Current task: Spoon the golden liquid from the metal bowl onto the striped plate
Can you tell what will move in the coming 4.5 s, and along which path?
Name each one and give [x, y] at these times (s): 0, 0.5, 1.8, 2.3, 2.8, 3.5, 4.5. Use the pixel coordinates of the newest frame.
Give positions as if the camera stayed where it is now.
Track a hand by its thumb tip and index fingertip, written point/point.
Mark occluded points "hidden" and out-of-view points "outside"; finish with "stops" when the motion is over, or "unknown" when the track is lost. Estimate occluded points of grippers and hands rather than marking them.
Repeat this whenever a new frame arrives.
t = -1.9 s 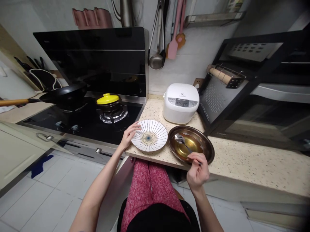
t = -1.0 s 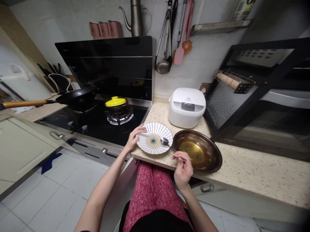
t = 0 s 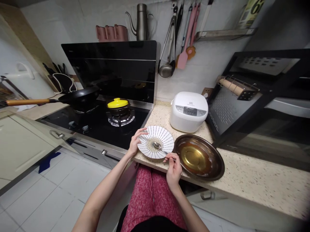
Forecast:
metal spoon: [162, 150] [160, 149] [174, 150] [190, 154] [190, 154] [164, 152] [174, 151]
left hand: [140, 143]/[148, 136] [140, 138]/[146, 136] stops
right hand: [171, 157]/[167, 159] [171, 157]/[166, 158] [190, 161]/[185, 161] [201, 166]/[195, 166] [196, 168]/[191, 166] [175, 161]/[169, 162] [191, 163]/[186, 163]

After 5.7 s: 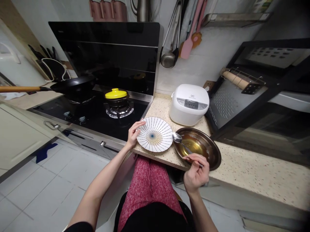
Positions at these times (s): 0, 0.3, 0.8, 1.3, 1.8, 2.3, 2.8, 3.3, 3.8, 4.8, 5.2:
metal spoon: [183, 146] [167, 144] [162, 144] [164, 145] [176, 145] [191, 147] [187, 150] [177, 147] [164, 143] [163, 144] [166, 143]
right hand: [195, 161]/[189, 159] [177, 155]/[172, 156] [173, 153]/[168, 154] [178, 153]/[174, 154] [194, 157]/[189, 158] [202, 160]/[196, 158] [189, 163]/[181, 162] [189, 161]/[184, 161] [173, 152]/[168, 153] [172, 153]/[167, 154] [174, 154]/[169, 156]

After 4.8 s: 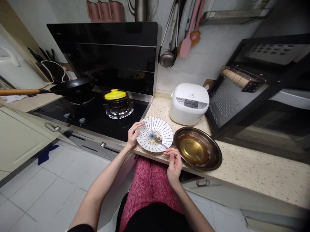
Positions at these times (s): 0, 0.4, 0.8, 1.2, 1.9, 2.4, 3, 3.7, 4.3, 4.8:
metal spoon: [163, 144] [166, 144] [174, 143] [189, 147] [188, 149] [177, 146] [165, 143] [159, 146] [169, 143] [191, 147]
right hand: [172, 153]/[167, 155] [174, 154]/[169, 156] [186, 158]/[179, 160] [197, 161]/[191, 160] [187, 162]/[181, 162] [188, 161]/[182, 160] [172, 152]/[167, 154] [171, 153]/[166, 156] [186, 154]/[181, 157] [207, 162]/[201, 162]

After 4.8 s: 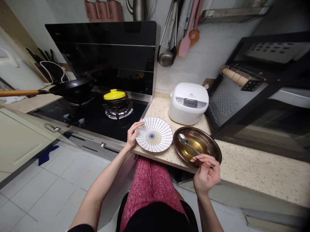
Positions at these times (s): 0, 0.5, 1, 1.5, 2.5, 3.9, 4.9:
metal spoon: [190, 146] [185, 152] [185, 151] [186, 150] [163, 144] [165, 143] [189, 149]
right hand: [207, 161]/[201, 162] [186, 166]/[180, 167] [184, 164]/[177, 163] [185, 164]/[177, 163] [175, 154]/[170, 155] [183, 154]/[178, 156] [197, 162]/[192, 162]

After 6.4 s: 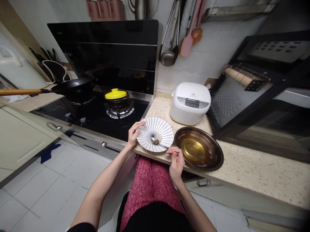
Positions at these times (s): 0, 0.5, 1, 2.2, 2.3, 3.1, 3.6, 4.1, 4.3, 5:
metal spoon: [161, 145] [162, 144] [177, 145] [188, 148] [188, 146] [165, 144] [159, 145] [160, 146] [164, 145] [192, 147]
right hand: [174, 151]/[170, 154] [177, 152]/[173, 155] [197, 156]/[192, 158] [198, 163]/[193, 161] [202, 165]/[196, 163] [175, 153]/[170, 154] [172, 153]/[167, 156] [175, 153]/[171, 156] [180, 155]/[176, 158] [203, 161]/[198, 161]

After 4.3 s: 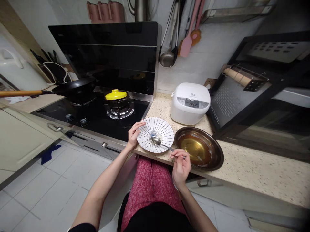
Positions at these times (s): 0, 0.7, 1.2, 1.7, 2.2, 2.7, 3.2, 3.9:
metal spoon: [164, 145] [192, 147] [188, 147] [170, 143] [166, 143] [160, 147] [161, 147] [181, 145]
right hand: [181, 155]/[176, 158] [203, 161]/[198, 160] [190, 161]/[184, 160] [177, 156]/[171, 156] [174, 154]/[168, 155] [174, 155]/[169, 158] [176, 155]/[172, 158] [201, 158]/[197, 160]

